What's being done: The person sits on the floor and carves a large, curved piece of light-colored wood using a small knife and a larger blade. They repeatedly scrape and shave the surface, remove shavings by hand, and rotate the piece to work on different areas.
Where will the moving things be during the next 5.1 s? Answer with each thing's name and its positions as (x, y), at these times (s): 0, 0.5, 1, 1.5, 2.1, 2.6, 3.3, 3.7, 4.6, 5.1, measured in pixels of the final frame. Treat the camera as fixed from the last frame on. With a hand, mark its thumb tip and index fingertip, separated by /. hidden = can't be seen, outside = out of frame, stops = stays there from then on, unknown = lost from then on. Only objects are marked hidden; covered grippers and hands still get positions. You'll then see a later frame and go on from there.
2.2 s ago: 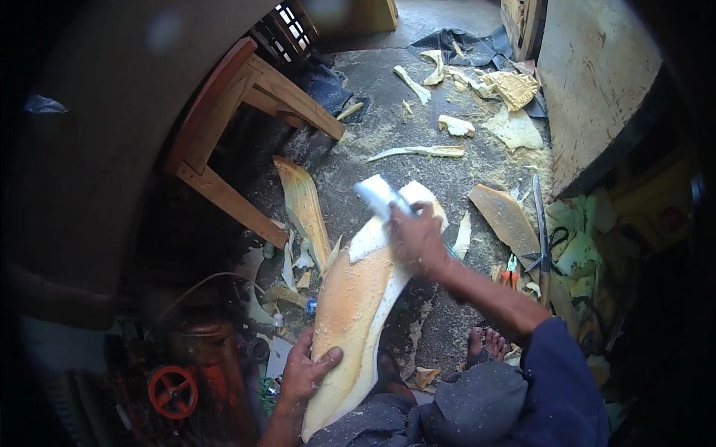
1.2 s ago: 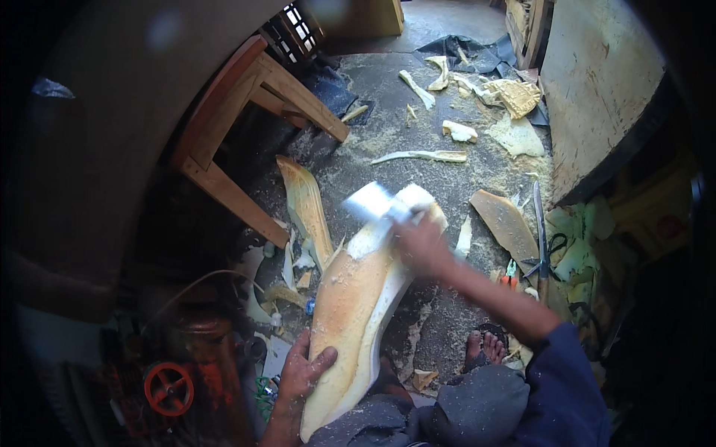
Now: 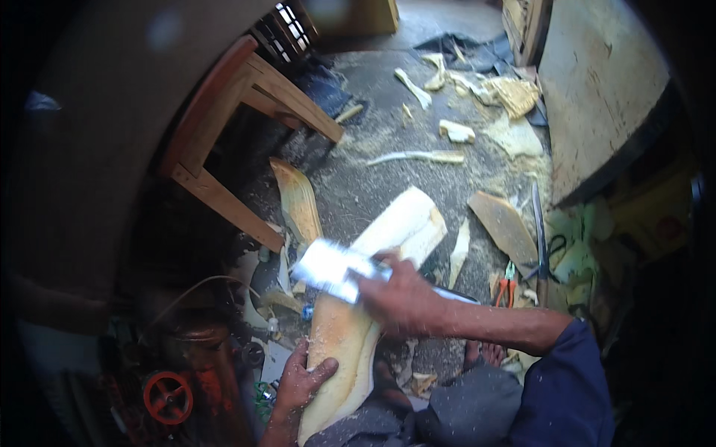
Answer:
large curved foam seat piece: (354, 313) (357, 304) (355, 305) (357, 305) (353, 303) (356, 298) (356, 300) (358, 294) (355, 297) (346, 303)
wide flat metal scraping blade: (358, 277) (374, 243) (394, 217) (409, 210) (380, 243) (429, 195) (402, 220) (409, 205) (370, 266) (494, 230)
left hand: (335, 361)/(326, 338) (339, 361)/(327, 337) (335, 360)/(322, 336) (338, 363)/(322, 335) (338, 364)/(322, 337) (335, 366)/(317, 337) (332, 367)/(314, 340) (337, 366)/(317, 337) (330, 367)/(311, 336) (295, 353)/(293, 336)
right hand: (386, 258)/(382, 238) (382, 305)/(368, 281) (383, 304)/(374, 283) (402, 266)/(397, 242) (393, 259)/(390, 240) (417, 232)/(413, 209) (408, 237)/(416, 230) (409, 231)/(411, 221) (397, 237)/(403, 226) (375, 253)/(375, 229)

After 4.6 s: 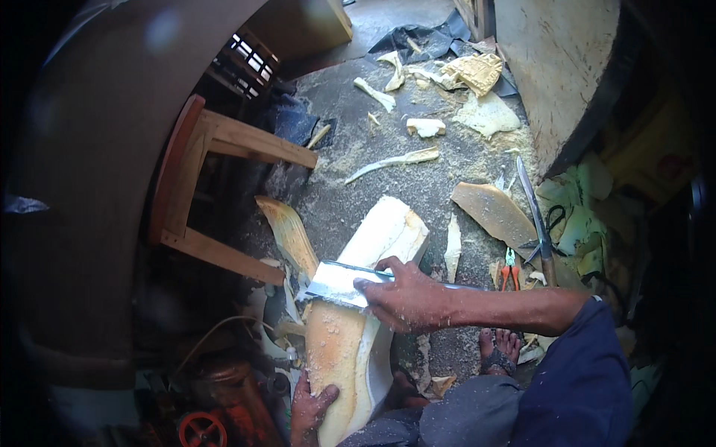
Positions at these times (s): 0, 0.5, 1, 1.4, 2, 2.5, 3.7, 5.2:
large curved foam seat piece: (352, 317) (348, 323) (348, 314) (371, 252) (404, 248) (410, 247) (421, 261) (372, 200)
wide flat metal scraping blade: (358, 286) (478, 223) (470, 225) (473, 221) (489, 207) (513, 233) (525, 269) (440, 223)
left hand: (338, 387)/(318, 361) (307, 379)/(305, 362) (308, 372)/(314, 361) (310, 289)/(328, 288) (371, 318)/(386, 313) (369, 297)/(380, 294) (388, 270)/(354, 259) (347, 309)/(335, 297)
right hand: (384, 250)/(390, 237) (360, 273)/(358, 248) (448, 197)/(453, 201) (439, 313)/(451, 275) (511, 246)/(514, 212) (532, 281)/(538, 253) (502, 325)/(518, 297) (415, 258)/(400, 236)

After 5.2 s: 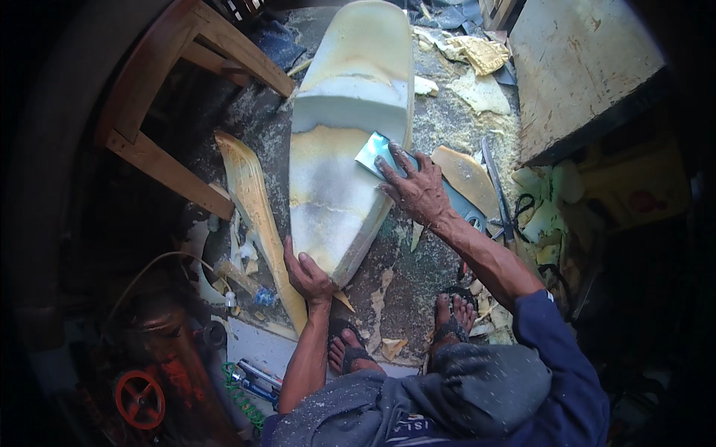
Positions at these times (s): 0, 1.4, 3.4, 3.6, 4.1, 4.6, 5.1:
large curved foam seat piece: (349, 140) (357, 138) (362, 137) (361, 135) (372, 135) (369, 135) (378, 168)
wide flat metal scraping blade: (414, 179) (400, 241) (403, 212) (390, 236) (464, 195) (528, 231) (528, 231)
left hand: (301, 253)/(288, 238) (288, 259)/(292, 241) (294, 258)/(297, 239) (295, 259)/(299, 239) (269, 227)/(276, 217) (262, 155)/(250, 156) (405, 175)/(383, 138)
right hand: (385, 208)/(375, 181) (385, 240)/(373, 223) (391, 215)/(381, 200) (381, 225)/(376, 205) (462, 219)/(462, 201) (462, 128)/(447, 132) (486, 184)/(468, 183)

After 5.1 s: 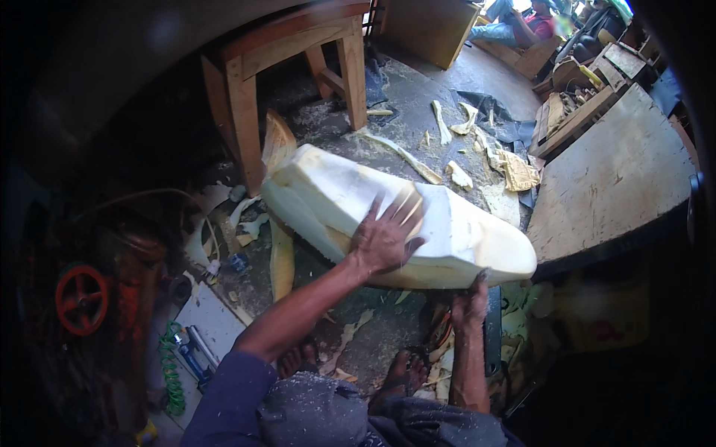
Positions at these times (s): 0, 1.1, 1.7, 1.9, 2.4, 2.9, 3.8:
large curved foam seat piece: (397, 226) (408, 199) (401, 212) (426, 216) (426, 216) (430, 214) (417, 206)
long knife with wooden handle: (481, 298) (481, 298) (481, 298) (481, 298) (481, 298) (481, 298) (501, 352)
left hand: (432, 237)/(427, 203) (325, 118)/(314, 108) (289, 233)/(290, 210) (369, 301)/(371, 276) (394, 307)/(420, 287) (440, 305)/(449, 286) (469, 245)/(462, 228)
right hand: (480, 274)/(464, 268) (515, 235)/(502, 242) (486, 167)/(489, 172) (491, 196)/(493, 194) (466, 360)/(485, 355) (471, 346)/(489, 336) (472, 382)/(478, 378)

